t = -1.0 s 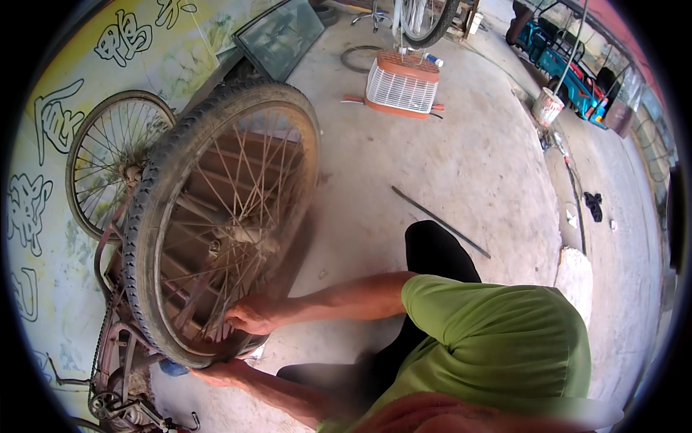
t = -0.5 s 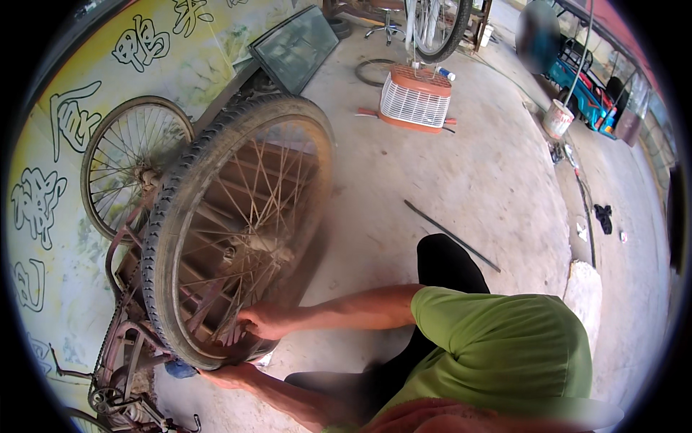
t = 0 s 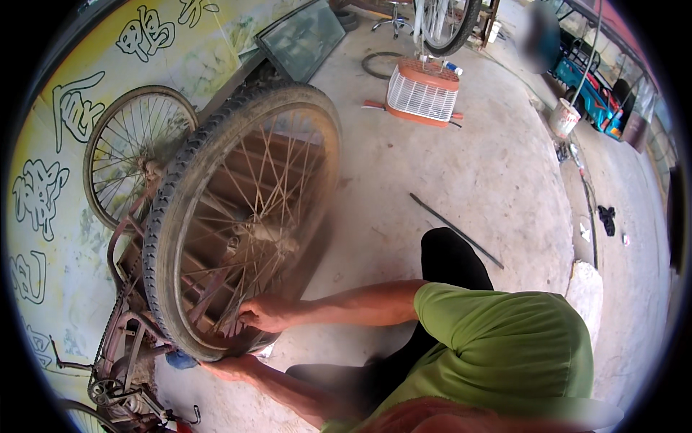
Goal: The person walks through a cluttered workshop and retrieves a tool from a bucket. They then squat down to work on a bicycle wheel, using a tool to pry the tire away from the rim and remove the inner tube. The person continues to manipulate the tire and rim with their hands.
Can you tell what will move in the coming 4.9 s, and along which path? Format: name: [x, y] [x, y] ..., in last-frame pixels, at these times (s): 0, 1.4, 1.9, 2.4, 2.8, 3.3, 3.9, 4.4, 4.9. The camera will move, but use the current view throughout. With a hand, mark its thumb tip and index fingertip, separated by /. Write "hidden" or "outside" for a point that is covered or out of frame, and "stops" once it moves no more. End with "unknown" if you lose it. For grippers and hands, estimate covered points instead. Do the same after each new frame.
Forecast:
spoked tricycle wheel with dusty knobby tire: [242, 222] [251, 231] [250, 234] [250, 232] [249, 232] [250, 231] [251, 230] [252, 231] [245, 257]
right hand: [248, 319]/[238, 315] [250, 315]/[243, 314] [254, 316]/[243, 316] [257, 318]/[245, 318] [255, 317]/[248, 314] [252, 316]/[245, 314] [249, 319]/[246, 317] [250, 317]/[248, 315] [336, 300]/[340, 299]

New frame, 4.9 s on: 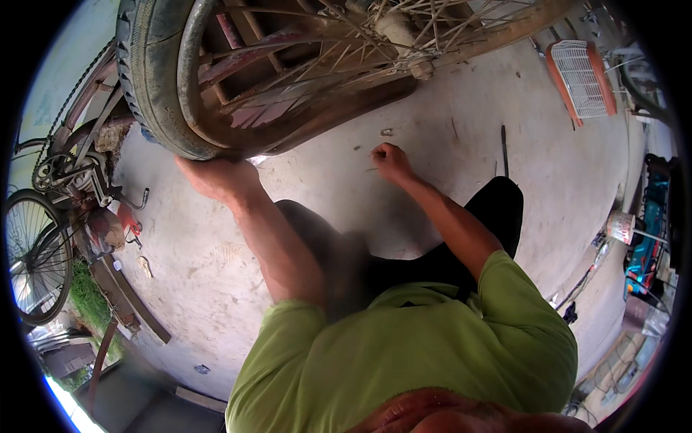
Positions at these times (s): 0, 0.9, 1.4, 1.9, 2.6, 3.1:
spoked tricycle wheel with dusty knobby tire: [341, 38] [388, 14] outside outside outside outside
left hand: [179, 143]/[187, 120] [155, 141]/[180, 99] [220, 13]/[164, 22] outside/[162, 43] outside/[167, 54] outside
right hand: [372, 155]/[375, 155] [414, 146]/[403, 115] unknown

